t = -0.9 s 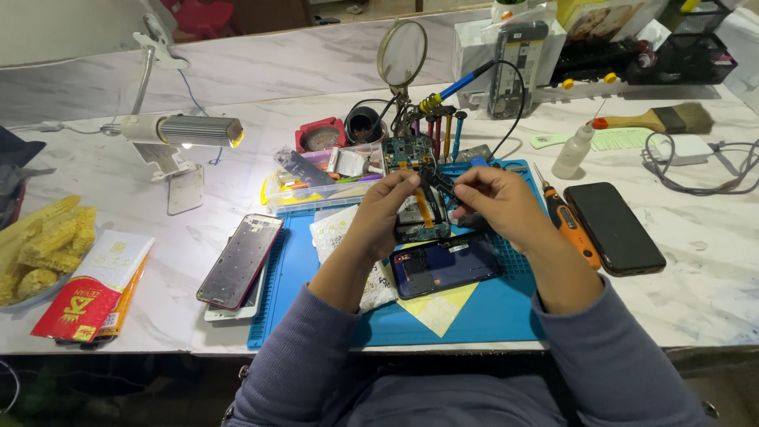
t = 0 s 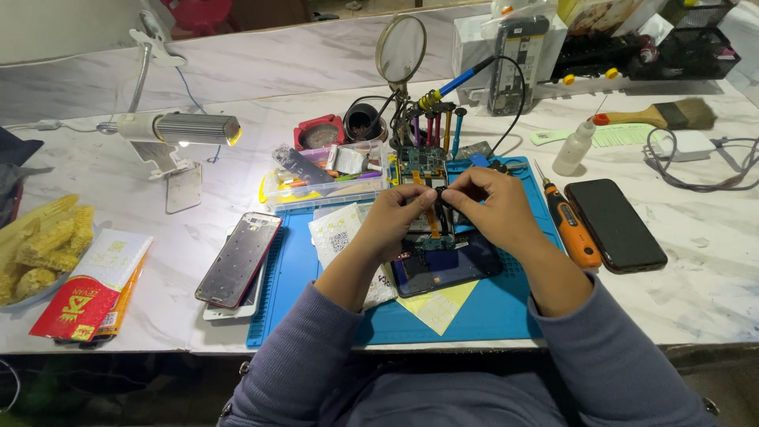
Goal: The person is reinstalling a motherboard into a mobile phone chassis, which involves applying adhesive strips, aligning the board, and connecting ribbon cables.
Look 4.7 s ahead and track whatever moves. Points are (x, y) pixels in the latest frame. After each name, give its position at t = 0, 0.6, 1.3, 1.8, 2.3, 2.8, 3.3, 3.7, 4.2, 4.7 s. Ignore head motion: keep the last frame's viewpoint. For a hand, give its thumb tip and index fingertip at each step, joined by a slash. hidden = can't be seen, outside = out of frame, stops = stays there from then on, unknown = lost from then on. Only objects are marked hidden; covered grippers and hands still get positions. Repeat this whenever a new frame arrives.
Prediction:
opened phone chassis with battery and motherboard: (423, 197) (408, 191) (419, 197) (422, 198) (407, 192) (422, 198) (398, 184) (406, 184) (410, 182) (400, 181)
small black plastic phone speaker cover: (441, 206) (434, 194) (439, 201) (439, 205) (432, 196) (438, 207) (429, 180) (438, 186) (432, 180) (412, 219)
left hand: (437, 189)/(441, 198) (416, 182)/(421, 193) (429, 188)/(434, 199) (437, 194)/(441, 205) (419, 183)/(426, 192) (437, 192)/(442, 203) (405, 172)/(414, 180) (414, 176)/(421, 180) (407, 167)/(423, 169) (372, 164)/(398, 149)
right hand: (445, 193)/(450, 194) (448, 198)/(449, 205) (441, 199)/(442, 197) (442, 195)/(449, 207) (440, 208)/(446, 216) (442, 199)/(446, 205) (455, 220)/(460, 226) (460, 185)/(451, 188) (453, 186)/(452, 182) (424, 221)/(427, 213)

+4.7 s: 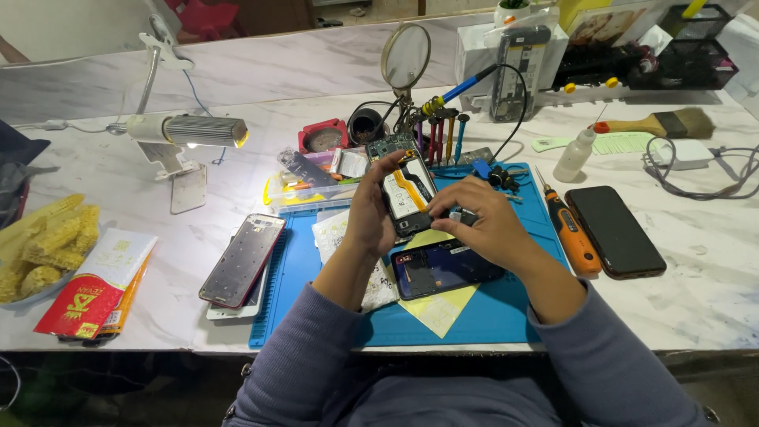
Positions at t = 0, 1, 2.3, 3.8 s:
opened phone chassis with battery and motherboard: (403, 184) (406, 175) (450, 151) (432, 153)
small black plastic phone speaker cover: (415, 222) (422, 215) (446, 213) (440, 213)
left hand: (376, 167)/(402, 153) (384, 168)/(362, 131) (439, 206)/(434, 224) (433, 204)/(444, 219)
right hand: (428, 223)/(430, 215) (430, 207)/(446, 237) (444, 201)/(465, 240) (457, 198)/(473, 244)

